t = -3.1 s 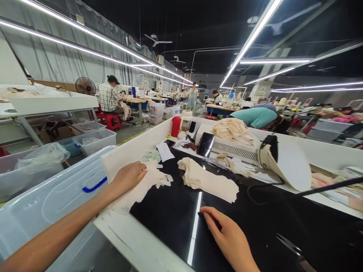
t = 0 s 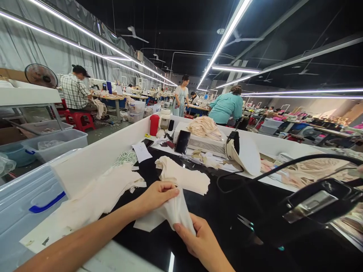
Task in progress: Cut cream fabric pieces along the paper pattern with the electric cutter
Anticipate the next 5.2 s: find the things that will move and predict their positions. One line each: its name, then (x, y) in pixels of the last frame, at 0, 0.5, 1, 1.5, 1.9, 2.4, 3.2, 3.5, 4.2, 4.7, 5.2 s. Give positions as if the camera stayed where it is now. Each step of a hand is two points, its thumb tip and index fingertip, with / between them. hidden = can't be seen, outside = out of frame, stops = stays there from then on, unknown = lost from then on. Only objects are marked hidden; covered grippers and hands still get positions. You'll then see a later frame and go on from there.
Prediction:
cream fabric piece: (170, 212) (167, 215) (167, 214) (167, 214) (167, 214) (166, 214) (173, 219) (178, 222) stops
black electric cutter: (303, 211) (303, 211) (303, 211) (303, 211) (303, 211) (303, 211) (303, 211) (303, 211) (303, 211) (303, 211) (313, 209)
left hand: (185, 192)/(171, 200) (184, 194)/(171, 203) (184, 193)/(172, 202) (184, 194)/(172, 203) (183, 194)/(169, 203) (183, 192)/(169, 203) outside/(178, 244) (184, 260)/(179, 245) (181, 248)/(181, 247) (182, 251)/(180, 248) (185, 255)/(180, 249)
right hand: (174, 221)/(178, 233) (172, 225)/(177, 237) (167, 225)/(177, 237) (167, 226)/(178, 238) (166, 225)/(178, 238) (165, 228)/(179, 238) (195, 216)/(176, 201) (207, 206)/(190, 191) (201, 218)/(186, 211) (292, 250)/(302, 266) (286, 203)/(294, 192)

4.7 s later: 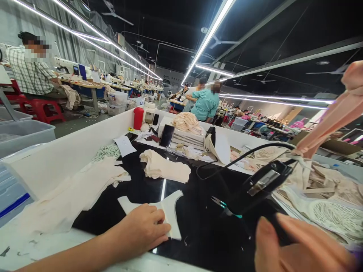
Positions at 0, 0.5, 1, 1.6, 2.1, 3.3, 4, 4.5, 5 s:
black electric cutter: (262, 185) (263, 184) (250, 183) (246, 186) (247, 188) (240, 190) stops
right hand: (248, 215)/(253, 224) (246, 182)/(252, 174) (228, 182)/(240, 171) (226, 183)/(236, 176) (227, 184)/(235, 179) (221, 186)/(229, 181) stops

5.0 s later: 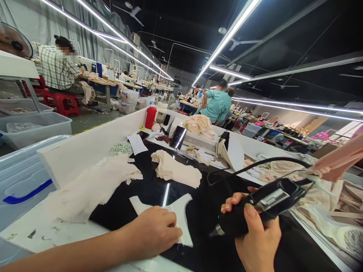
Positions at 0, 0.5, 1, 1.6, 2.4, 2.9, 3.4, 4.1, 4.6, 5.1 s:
black electric cutter: (264, 205) (262, 207) (263, 210) (265, 215) (262, 213) (259, 211) (253, 213) (263, 214) stops
left hand: (174, 233)/(172, 238) (173, 234)/(172, 237) (173, 234)/(172, 236) (174, 235)/(173, 237) (183, 239)/(177, 243) (184, 239)/(178, 243) (182, 239)/(176, 240) (184, 245)/(179, 238) (183, 246)/(182, 238) (180, 246)/(181, 241)
right hand: (241, 197)/(248, 193) (239, 199)/(245, 194) (239, 204)/(244, 196) (238, 211)/(241, 199) (236, 212)/(238, 197) (232, 210)/(235, 196) (226, 210)/(232, 199) (231, 211)/(238, 198) stops

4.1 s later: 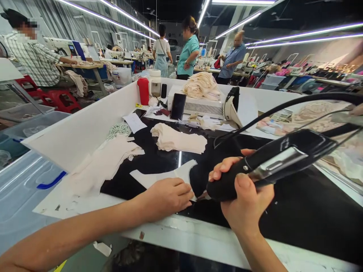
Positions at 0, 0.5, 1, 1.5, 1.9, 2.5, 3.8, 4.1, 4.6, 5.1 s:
cream fabric piece: (171, 177) (171, 176) (170, 175) (170, 175) (170, 176) (170, 176) (171, 193) (167, 194) stops
black electric cutter: (271, 164) (270, 163) (269, 162) (269, 161) (270, 159) (265, 160) (298, 170) (278, 149) (258, 146) (258, 145)
left hand: (192, 201)/(188, 197) (191, 202)/(190, 196) (188, 202)/(190, 198) (188, 202)/(189, 199) (189, 203)/(190, 198) (189, 203)/(191, 199) (184, 225)/(185, 218) (194, 202)/(196, 195) (193, 197)/(197, 187) (192, 196)/(195, 186)
right hand: (231, 166)/(242, 154) (233, 167)/(243, 154) (234, 166)/(242, 153) (233, 166)/(242, 153) (234, 162)/(244, 151) (229, 162)/(240, 152) (253, 167)/(262, 156) (249, 146)/(257, 141) (232, 145)/(243, 138) (233, 144)/(244, 139)

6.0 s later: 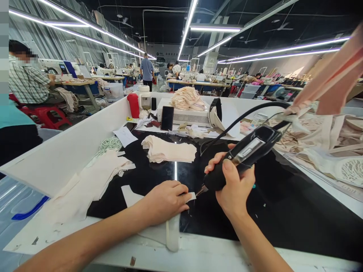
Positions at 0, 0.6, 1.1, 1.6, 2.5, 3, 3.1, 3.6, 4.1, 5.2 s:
black electric cutter: (244, 156) (244, 154) (235, 156) (240, 159) (248, 157) (245, 155) (241, 156) (248, 157) (247, 160) (248, 160)
left hand: (188, 209)/(190, 198) (188, 208)/(190, 198) (193, 210)/(189, 200) (187, 208)/(184, 203) (184, 208)/(184, 208) (183, 208)/(184, 210) (183, 208)/(184, 210) (184, 208)/(184, 209) (188, 209)/(188, 208) (181, 207)/(187, 207)
right hand: (220, 156)/(229, 149) (220, 155)/(230, 148) (215, 156)/(226, 151) (219, 158)/(229, 152) (222, 158)/(234, 151) (220, 157)/(229, 154) (216, 158)/(226, 155) (221, 159)/(232, 152) (222, 160)/(232, 156) (222, 161)/(232, 157)

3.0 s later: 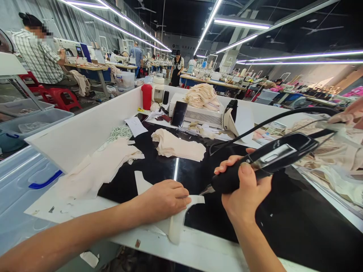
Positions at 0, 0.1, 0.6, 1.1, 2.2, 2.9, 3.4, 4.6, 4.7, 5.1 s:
black electric cutter: (266, 161) (262, 161) (270, 164) (268, 166) (269, 167) (256, 164) (265, 165) (271, 173) (272, 174) (264, 177)
left hand: (186, 203)/(186, 205) (186, 203)/(186, 205) (187, 203)/(186, 204) (191, 205)/(191, 203) (184, 202)/(190, 203) (185, 202)/(190, 204) (184, 201)/(189, 205) (184, 201)/(189, 204) (184, 200)/(189, 204) (177, 202)/(184, 203)
right hand: (238, 159)/(246, 158) (234, 159)/(242, 158) (239, 161)/(249, 156) (239, 163)/(248, 160) (240, 163)/(248, 161) (229, 160)/(238, 160) (238, 163)/(247, 161) (242, 169)/(251, 162) (240, 169)/(250, 162) (236, 172)/(247, 167)

